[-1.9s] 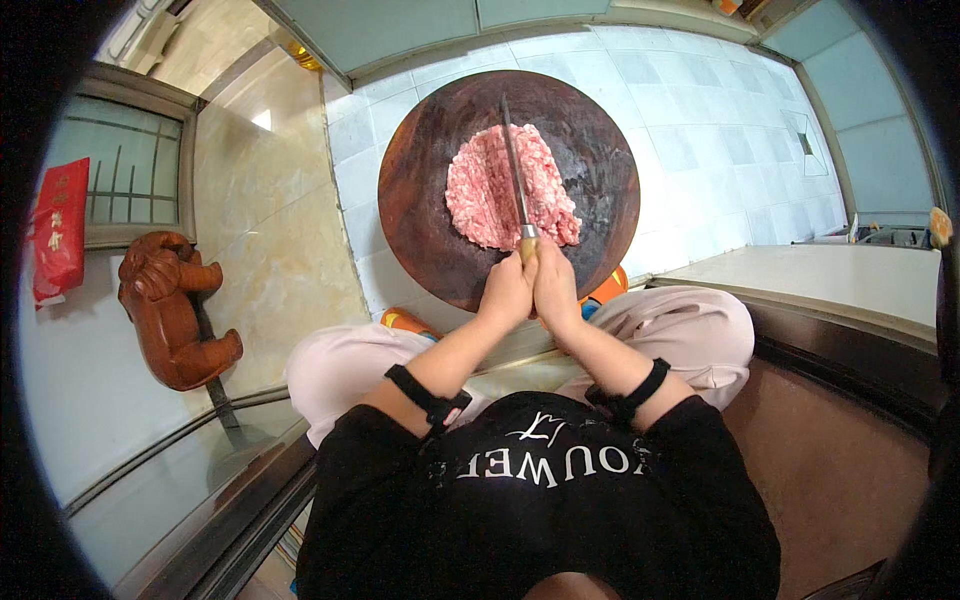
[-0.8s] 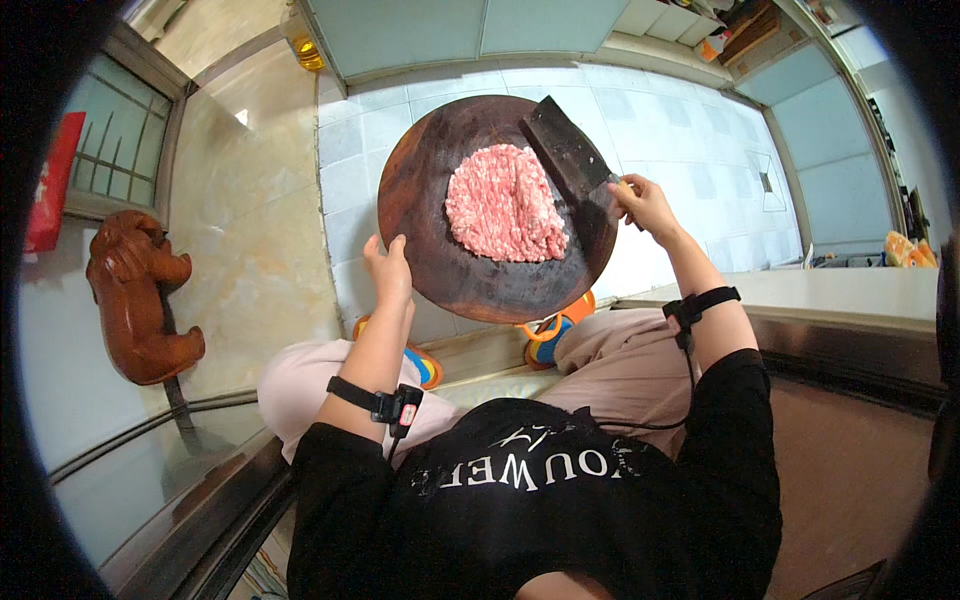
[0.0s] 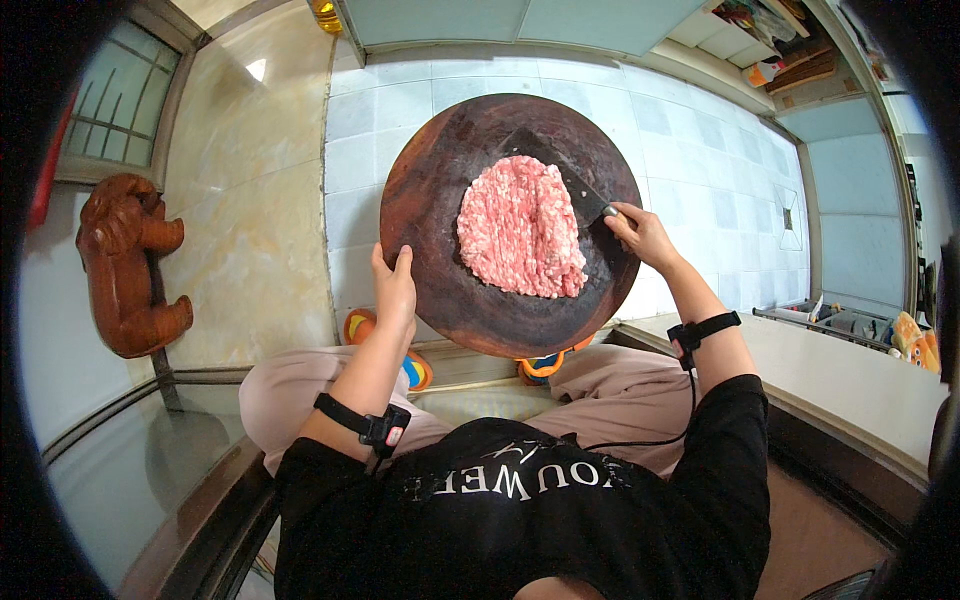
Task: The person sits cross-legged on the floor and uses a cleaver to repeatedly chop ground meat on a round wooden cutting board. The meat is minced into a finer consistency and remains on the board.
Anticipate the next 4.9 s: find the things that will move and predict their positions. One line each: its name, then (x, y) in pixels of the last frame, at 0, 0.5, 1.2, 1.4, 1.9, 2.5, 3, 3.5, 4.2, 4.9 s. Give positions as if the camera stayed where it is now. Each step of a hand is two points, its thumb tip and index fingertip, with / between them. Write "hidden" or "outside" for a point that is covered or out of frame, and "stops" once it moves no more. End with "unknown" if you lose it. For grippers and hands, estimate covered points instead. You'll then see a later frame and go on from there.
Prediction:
cleaver with wooden handle: (570, 180) (537, 213) (549, 245) (519, 244) (539, 260) (586, 214) (553, 239) (555, 254) (544, 253) (594, 241)
pile of minced meat: (519, 228) (520, 255) (519, 236) stops
right hand: (605, 220)/(608, 209) (615, 248)/(607, 226) (587, 312)/(597, 291) (542, 316)/(558, 301) (551, 338)/(558, 326) (596, 289)/(566, 304) (560, 281)/(540, 299) (559, 296)/(539, 320) (561, 297)/(537, 321) (559, 328)/(557, 313)

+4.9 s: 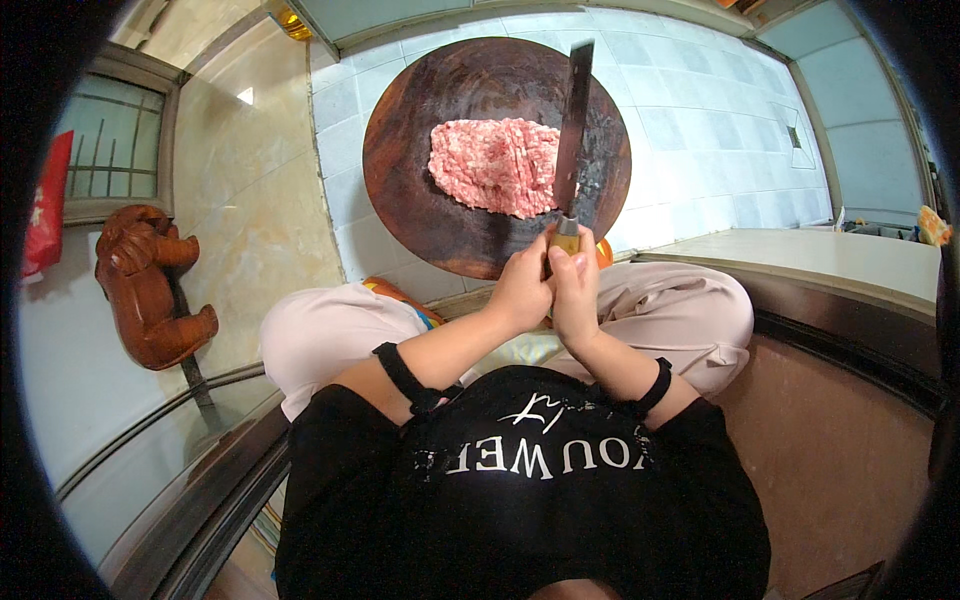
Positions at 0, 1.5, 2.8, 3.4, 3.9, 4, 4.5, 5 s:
cleaver with wooden handle: (571, 150) (534, 167) (548, 142) (535, 149) (535, 148) (541, 146) stops
left hand: (568, 251)/(560, 240) (555, 239)/(550, 244) (555, 223)/(549, 233) stops
right hand: (551, 239)/(550, 228) (539, 240)/(533, 236) (549, 214)/(538, 217) (548, 214)/(536, 215) (548, 212)/(531, 217) (549, 215)/(532, 217) stops

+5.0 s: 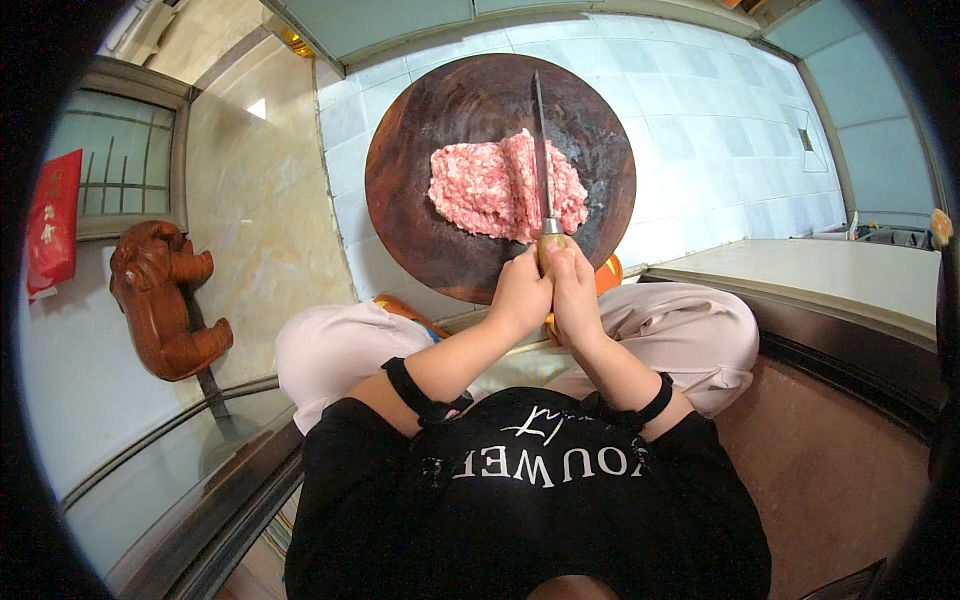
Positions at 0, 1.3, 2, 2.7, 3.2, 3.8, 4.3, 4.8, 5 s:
cleaver with wooden handle: (543, 165) (493, 179) (496, 168) (496, 181) (490, 183) (496, 174) (492, 180) stops
left hand: (555, 249)/(550, 256) (525, 251)/(523, 254) (522, 254)/(518, 255) (529, 255)/(526, 259) stops
right hand: (549, 238)/(537, 247) (512, 246)/(502, 248) (511, 248)/(497, 247) (519, 249)/(506, 250) (515, 253)/(503, 253) (520, 247)/(509, 253) (516, 251)/(503, 254) stops

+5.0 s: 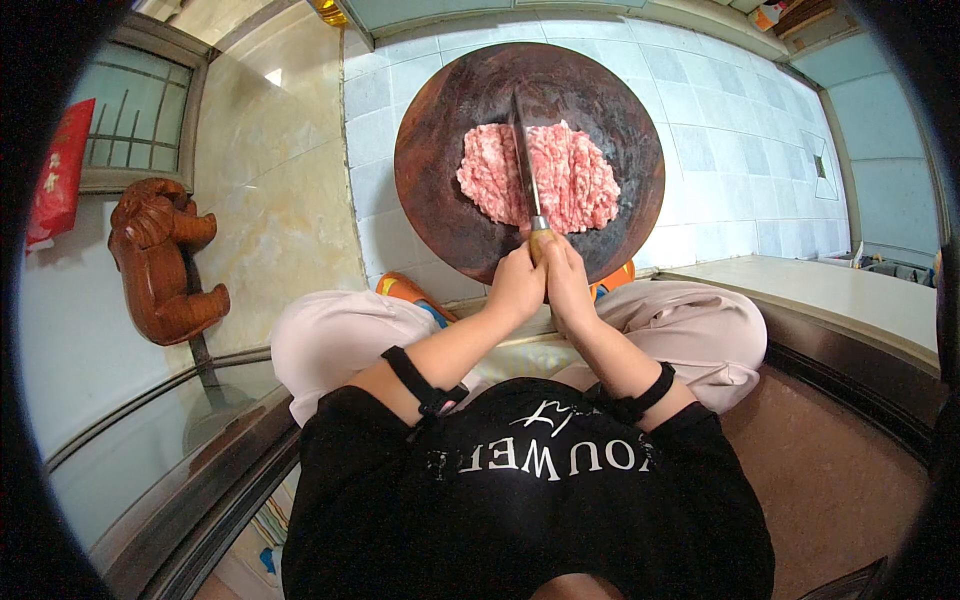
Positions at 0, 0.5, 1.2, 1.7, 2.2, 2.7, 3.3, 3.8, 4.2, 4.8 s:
cleaver with wooden handle: (526, 168) (559, 159) (532, 162) (530, 163) (524, 163) (549, 153) (538, 153) (545, 150) (549, 159) (539, 154)
left hand: (554, 249)/(548, 254) (569, 254)/(561, 257) (557, 244)/(552, 247) (556, 241)/(550, 246) (557, 243)/(550, 246) (563, 247)/(556, 251) (559, 238)/(552, 244) (561, 238)/(552, 247) (564, 232)/(559, 239) (555, 235)/(549, 243)
right hand: (546, 244)/(530, 239) (561, 240)/(544, 239) (551, 236)/(537, 237) (547, 234)/(534, 237) (544, 236)/(531, 231) (554, 237)/(541, 240) (552, 227)/(540, 234) (554, 226)/(541, 232) (562, 222)/(548, 228) (551, 223)/(538, 235)

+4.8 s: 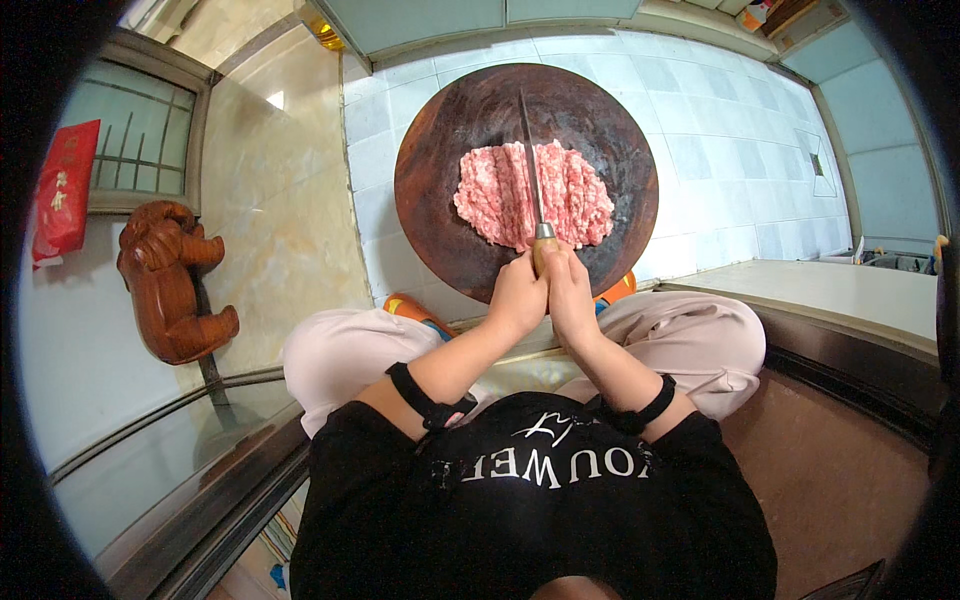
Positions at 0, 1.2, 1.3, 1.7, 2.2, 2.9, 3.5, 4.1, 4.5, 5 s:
cleaver with wooden handle: (533, 174) (510, 173) (505, 177) (518, 166) (517, 171) (519, 179) (529, 174) (543, 176) (537, 184) (506, 184)
right hand: (546, 241)/(534, 253) (528, 251)/(515, 247) (530, 249)/(515, 247) (535, 247)/(523, 255) (538, 249)/(525, 254) (539, 249)/(528, 255) (543, 252)/(529, 251) (550, 252)/(536, 257) (554, 256)/(538, 254) (532, 262)/(519, 262)

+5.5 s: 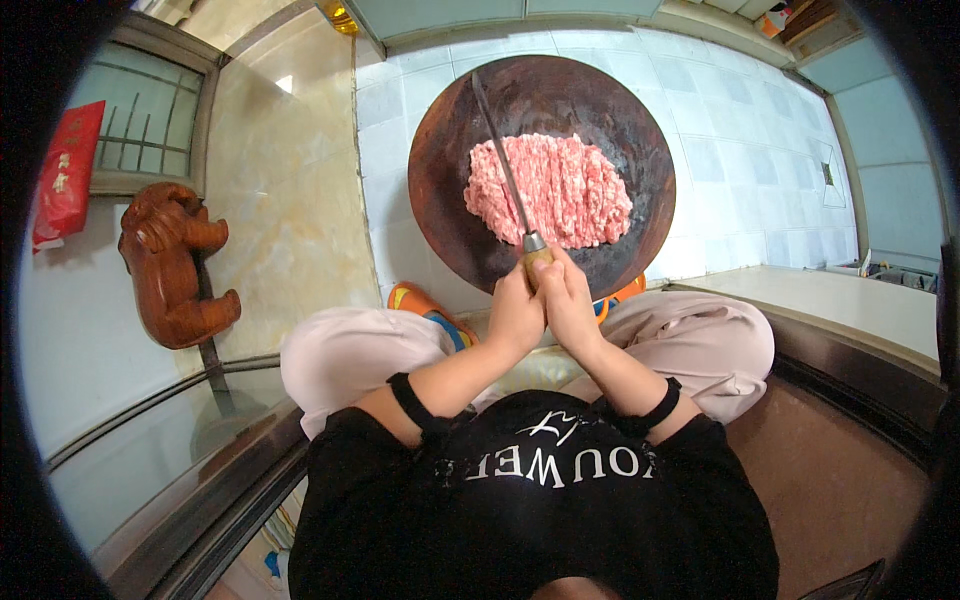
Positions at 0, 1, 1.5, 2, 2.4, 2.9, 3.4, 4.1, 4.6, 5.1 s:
cleaver with wooden handle: (507, 171) (519, 180) (519, 179) (521, 179) (528, 177) (519, 179) (513, 180) (526, 180) (656, 175) (656, 226)
left hand: (550, 259)/(546, 264) (559, 256)/(551, 263) (562, 257)/(554, 261) (564, 256)/(555, 258) (565, 259)/(557, 262) (559, 260)/(553, 265) (559, 255)/(551, 258) (563, 275)/(544, 262) outside (410, 140)/(403, 127)
right hand: (539, 256)/(527, 256) (551, 255)/(536, 255) (554, 252)/(538, 250) (554, 250)/(539, 250) (557, 254)/(540, 251) (552, 254)/(539, 256) (551, 253)/(536, 250) (553, 244)/(545, 238) (657, 232)/(652, 233) (660, 268)/(648, 272)

